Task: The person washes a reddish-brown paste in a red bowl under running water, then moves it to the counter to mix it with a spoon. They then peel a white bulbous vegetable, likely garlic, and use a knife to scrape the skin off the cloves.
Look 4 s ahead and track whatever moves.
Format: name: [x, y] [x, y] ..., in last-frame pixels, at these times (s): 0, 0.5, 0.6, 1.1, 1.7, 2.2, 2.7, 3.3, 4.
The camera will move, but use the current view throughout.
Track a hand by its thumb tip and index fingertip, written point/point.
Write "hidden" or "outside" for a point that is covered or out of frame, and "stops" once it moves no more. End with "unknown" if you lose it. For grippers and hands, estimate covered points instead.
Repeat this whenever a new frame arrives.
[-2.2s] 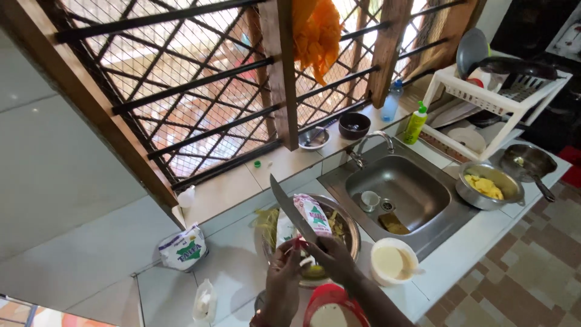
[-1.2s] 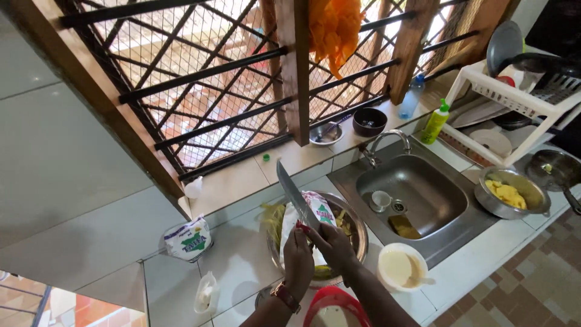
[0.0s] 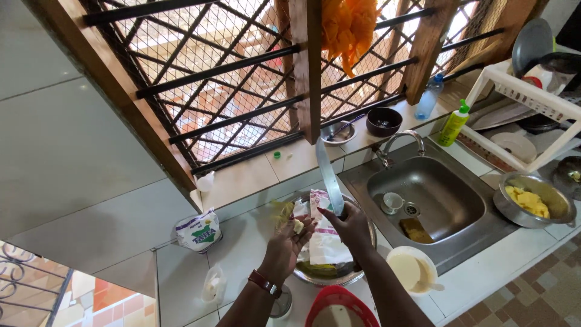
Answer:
large kitchen knife with black handle: [333, 193] [330, 219] [330, 219] [330, 222] [327, 224] [331, 223] [333, 229] [341, 220] [338, 232]
white garlic cloves: [298, 226] [314, 233] [315, 233] [317, 235] [319, 239] [318, 241] [315, 246] [304, 243] [301, 238]
left hand: [293, 219]/[306, 217] [306, 227]/[316, 222] [307, 228]/[318, 222] [311, 234]/[320, 224] [312, 237]/[314, 233] [314, 237]/[320, 235] [318, 241]/[316, 239] [299, 237]/[304, 232] [298, 240]/[298, 227]
right hand: [321, 211]/[333, 219] [317, 241]/[321, 234] [317, 241]/[320, 234] [318, 240]/[323, 246] [317, 242]/[330, 251] [323, 246]/[326, 247] [323, 245]/[323, 247] [330, 233]/[334, 236] [320, 242]/[325, 241]

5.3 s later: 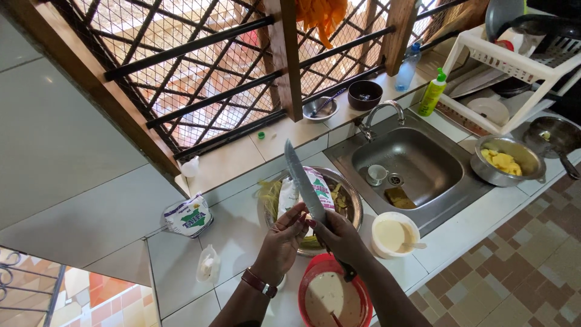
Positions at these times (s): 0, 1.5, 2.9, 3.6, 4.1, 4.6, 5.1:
large kitchen knife with black handle: [314, 204] [317, 203] [311, 201] [328, 198] [317, 205] [311, 207] [311, 207]
white garlic cloves: [307, 219] [307, 212] [289, 215] [303, 216] [300, 219] stops
left hand: [301, 222]/[303, 205] [307, 219]/[303, 210] [281, 207]/[289, 205] [296, 220]/[299, 211] [295, 216]/[303, 208] [302, 216]/[311, 215] [303, 213]/[310, 210]
right hand: [312, 222]/[315, 229] [316, 210]/[320, 224] [291, 226]/[307, 218] [306, 219]/[312, 207] [310, 227]/[322, 231] [308, 227]/[317, 231] [310, 221]/[323, 234]

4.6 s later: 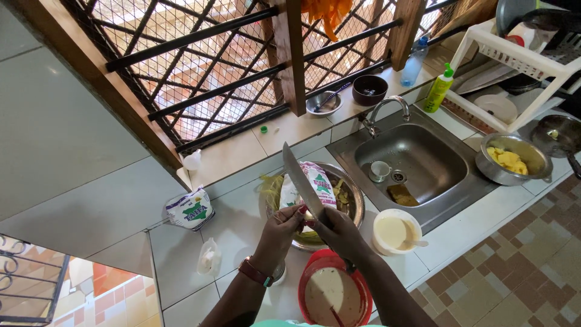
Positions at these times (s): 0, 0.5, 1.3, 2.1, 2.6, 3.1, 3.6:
large kitchen knife with black handle: [312, 202] [313, 202] [311, 200] [325, 167] [357, 193] [396, 261] [404, 266]
white garlic cloves: [307, 217] [306, 215] [307, 222] [293, 213] [253, 247] [251, 305] [262, 270]
left hand: [304, 211]/[313, 210] [305, 208]/[312, 205] [306, 219]/[307, 214] [292, 213]/[292, 207] [251, 237]/[256, 236] [248, 297]/[252, 295] [267, 268]/[264, 259]
right hand: [309, 222]/[318, 226] [311, 216]/[324, 229] [313, 214]/[321, 217] [311, 181]/[326, 183] [339, 206]/[347, 202] [390, 273]/[390, 283] [399, 282]/[401, 294]

